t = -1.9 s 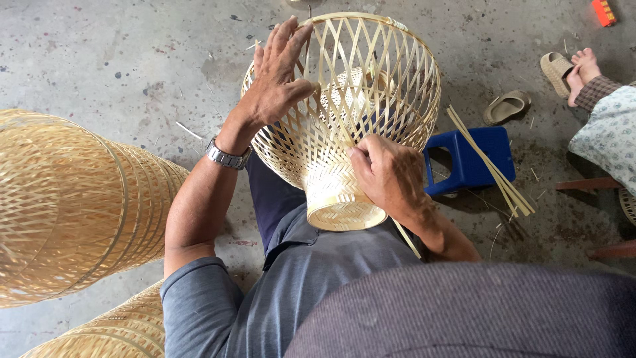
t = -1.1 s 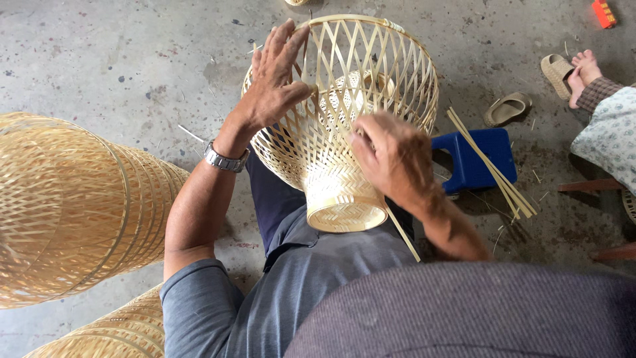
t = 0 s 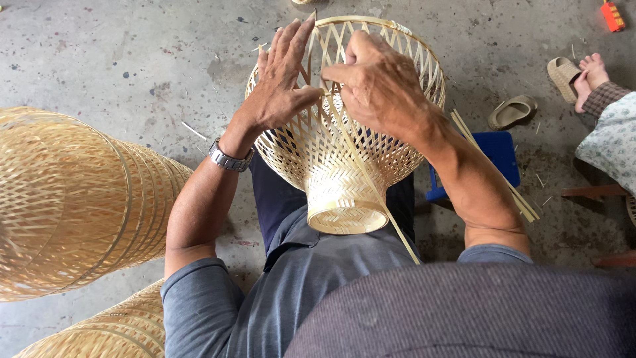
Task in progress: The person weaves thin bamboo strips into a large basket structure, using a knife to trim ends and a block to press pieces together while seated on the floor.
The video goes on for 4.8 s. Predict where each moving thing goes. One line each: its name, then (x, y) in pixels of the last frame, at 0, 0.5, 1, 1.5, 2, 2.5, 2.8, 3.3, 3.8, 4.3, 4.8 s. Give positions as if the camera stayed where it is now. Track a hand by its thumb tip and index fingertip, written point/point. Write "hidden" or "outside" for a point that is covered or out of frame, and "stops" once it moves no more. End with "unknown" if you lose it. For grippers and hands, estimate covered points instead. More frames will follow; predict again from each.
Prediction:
thin bamboo strip: (370, 179) (369, 179) (368, 179) (370, 180) (372, 181) (370, 182) (371, 180) (373, 182) (372, 178) (368, 176) (363, 167)
left hand: (315, 99)/(309, 21) (318, 101)/(309, 21) (315, 102)/(308, 22) (317, 98)/(307, 20) (314, 99)/(309, 22) (314, 98)/(307, 19) (316, 97)/(308, 16) (320, 100)/(308, 19) (321, 98)/(306, 18) (320, 95)/(304, 18) (305, 69)/(296, 14)
right hand: (347, 78)/(328, 76) (344, 74)/(330, 77) (344, 82)/(326, 79) (334, 90)/(335, 84) (335, 83)/(335, 84) (357, 146)/(372, 150) (349, 163)/(367, 160) (357, 163)/(368, 165) (355, 154)/(369, 161) (353, 148)/(366, 152) (353, 151)/(366, 151)

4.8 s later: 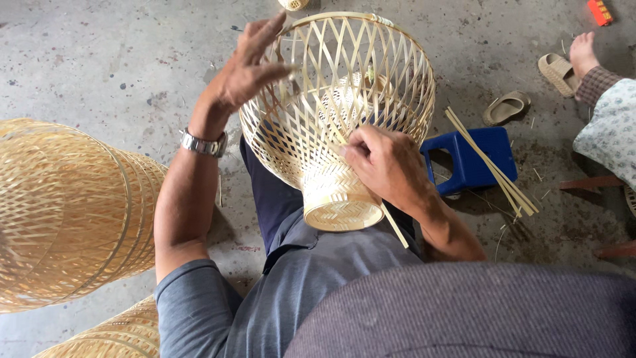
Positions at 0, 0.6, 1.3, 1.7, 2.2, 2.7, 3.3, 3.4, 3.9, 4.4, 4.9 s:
woven bamboo basket with narrow neck: (338, 119) (344, 83) (330, 66) (329, 102) (326, 121) (327, 122) (331, 123) (331, 123) (328, 121) (325, 122) (328, 126)
thin bamboo strip: (352, 164) (351, 128) (353, 124) (354, 122) (345, 147) (344, 147) (346, 147) (345, 145) (343, 137) (345, 139) (344, 143)
left hand: (291, 70)/(280, 17) (267, 1)/(267, 11) (226, 17)/(232, 7) (259, 47)/(266, 43) (304, 42)/(305, 46) (306, 45)/(306, 49) (308, 48)/(310, 48) (309, 48)/(310, 48) (305, 54)/(311, 44) (308, 69)/(310, 41) (310, 71)/(312, 46)
right hand: (341, 149)/(354, 148) (355, 142)/(366, 136) (343, 111)/(345, 85) (335, 119)/(330, 100) (331, 100)/(318, 86) (328, 111)/(320, 96) (320, 93)/(326, 94) (318, 87)/(325, 89) (325, 69)/(327, 65) (324, 105)/(320, 84) (348, 89)/(325, 88)

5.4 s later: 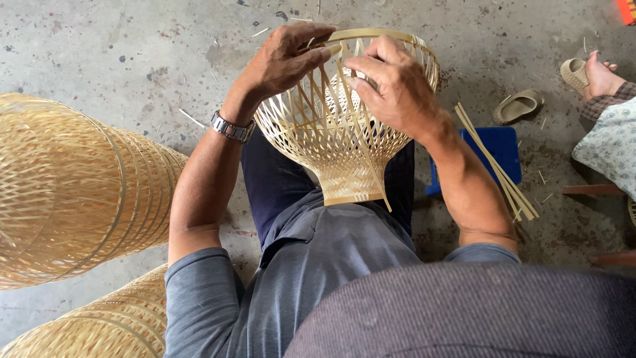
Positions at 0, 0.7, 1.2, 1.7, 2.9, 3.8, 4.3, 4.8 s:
left hand: (329, 53)/(333, 29) (331, 57)/(330, 27) (330, 55)/(329, 27) (330, 57)/(331, 28) (333, 57)/(334, 31) (328, 50)/(333, 42) (329, 50)/(347, 46) (330, 37)/(342, 36)
right hand: (351, 82)/(347, 66) (347, 76)/(346, 61) (345, 74)/(348, 69) (347, 81)/(347, 65) (350, 89)/(351, 68) (349, 92)/(346, 73) (347, 96)/(344, 74) (335, 67)/(339, 63)

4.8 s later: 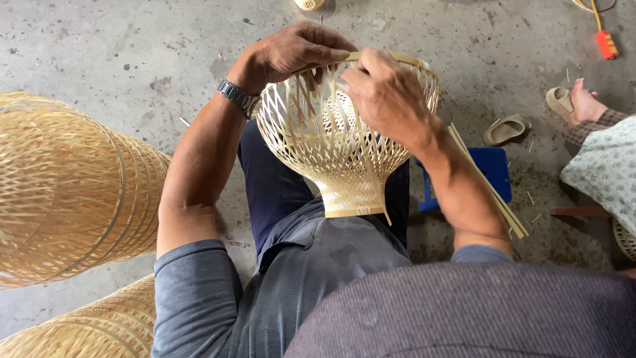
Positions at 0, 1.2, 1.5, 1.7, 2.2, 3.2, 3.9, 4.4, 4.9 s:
left hand: (342, 55)/(352, 55) (331, 65)/(345, 52) (329, 61)/(341, 51) (330, 61)/(341, 55) (331, 62)/(344, 54) (331, 65)/(345, 52) (336, 65)/(348, 56) stops
right hand: (345, 83)/(348, 79) (343, 90)/(353, 79) (343, 88)/(353, 74) (344, 80)/(351, 75) (355, 62)/(355, 67) (348, 76)/(352, 71) (353, 84)/(352, 70) (358, 88)/(355, 74) (357, 86)/(356, 73)

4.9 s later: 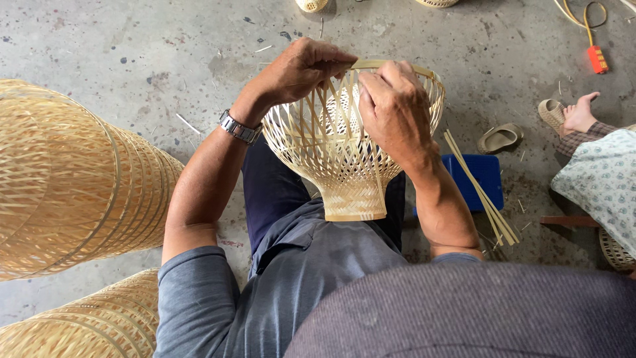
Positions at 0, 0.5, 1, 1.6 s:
woven bamboo basket with narrow neck: (352, 137) (351, 138) (351, 138) (353, 102)
left hand: (344, 68)/(356, 58) (342, 70)/(355, 59) (340, 69)/(353, 58) (304, 48)/(324, 31)
right hand: (362, 87)/(361, 75) (361, 90)/(359, 79) (360, 91)/(360, 77) (423, 104)/(439, 90)

